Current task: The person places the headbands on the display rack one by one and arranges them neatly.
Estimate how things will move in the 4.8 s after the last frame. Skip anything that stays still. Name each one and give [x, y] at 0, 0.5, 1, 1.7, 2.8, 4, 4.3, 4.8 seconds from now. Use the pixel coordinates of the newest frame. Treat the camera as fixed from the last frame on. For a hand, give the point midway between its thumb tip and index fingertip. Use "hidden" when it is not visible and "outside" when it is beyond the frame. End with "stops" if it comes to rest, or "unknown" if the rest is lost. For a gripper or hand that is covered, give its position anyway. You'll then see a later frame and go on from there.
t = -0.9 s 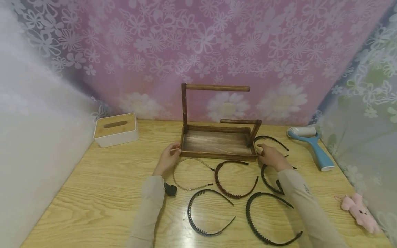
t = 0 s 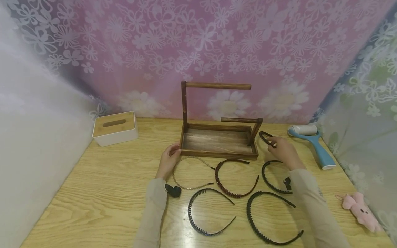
dark navy toothed headband: [264, 136] [271, 131] [280, 112] [271, 84] [200, 93] [189, 95] stops
right hand: [271, 143] [279, 134] [284, 118] [274, 90] [203, 94] [202, 118] [214, 132] [238, 148]

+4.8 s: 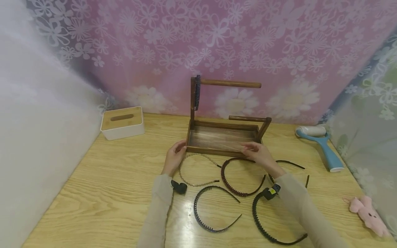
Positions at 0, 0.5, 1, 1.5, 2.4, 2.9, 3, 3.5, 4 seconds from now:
small black toothed headband: [273, 179] [273, 179] [273, 179] [270, 170] [292, 159] [297, 139] [295, 135] [289, 107] [270, 86]
right hand: [246, 147] [286, 173] [291, 192] [288, 190] [295, 164] [296, 148] [294, 144] [290, 114] [270, 93]

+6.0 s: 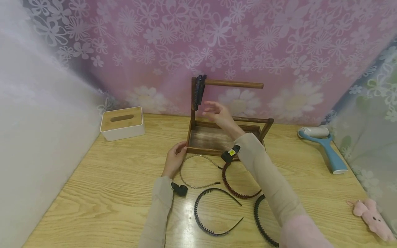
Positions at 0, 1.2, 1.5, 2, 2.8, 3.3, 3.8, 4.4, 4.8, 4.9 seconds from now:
dark red toothed headband: [224, 177] [224, 177] [224, 177] [224, 174] [258, 154] [285, 144] [290, 118] [277, 93] [251, 90] [247, 90]
right hand: [208, 108] [238, 183] [241, 193] [242, 193] [265, 166] [288, 153] [293, 126] [278, 99] [253, 91] [250, 91]

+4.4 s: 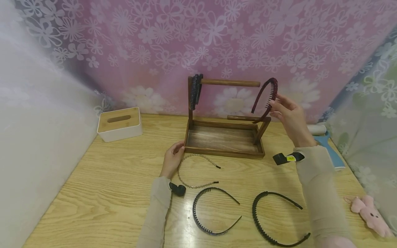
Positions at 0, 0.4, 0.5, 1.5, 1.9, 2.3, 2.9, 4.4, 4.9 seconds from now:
dark red toothed headband: [274, 91] [247, 89] [244, 89] [205, 89] [202, 91] stops
large black toothed headband: [254, 212] [254, 212] [254, 212] [254, 212] [254, 212] [254, 212] [254, 212] [252, 199] [261, 179]
right hand: [275, 98] [250, 90] [246, 90] [208, 93] [208, 102] [213, 129] [235, 177] [260, 216] [264, 183]

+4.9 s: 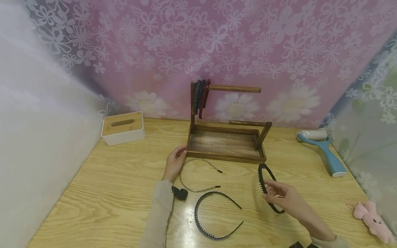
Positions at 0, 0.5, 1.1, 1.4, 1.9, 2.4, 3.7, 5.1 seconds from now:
large black toothed headband: [262, 183] [276, 167] [283, 132] [277, 120] [267, 99] [241, 98] [208, 93] [208, 93]
right hand: [266, 187] [280, 166] [286, 134] [281, 121] [270, 98] [243, 94] [214, 118] [201, 215]

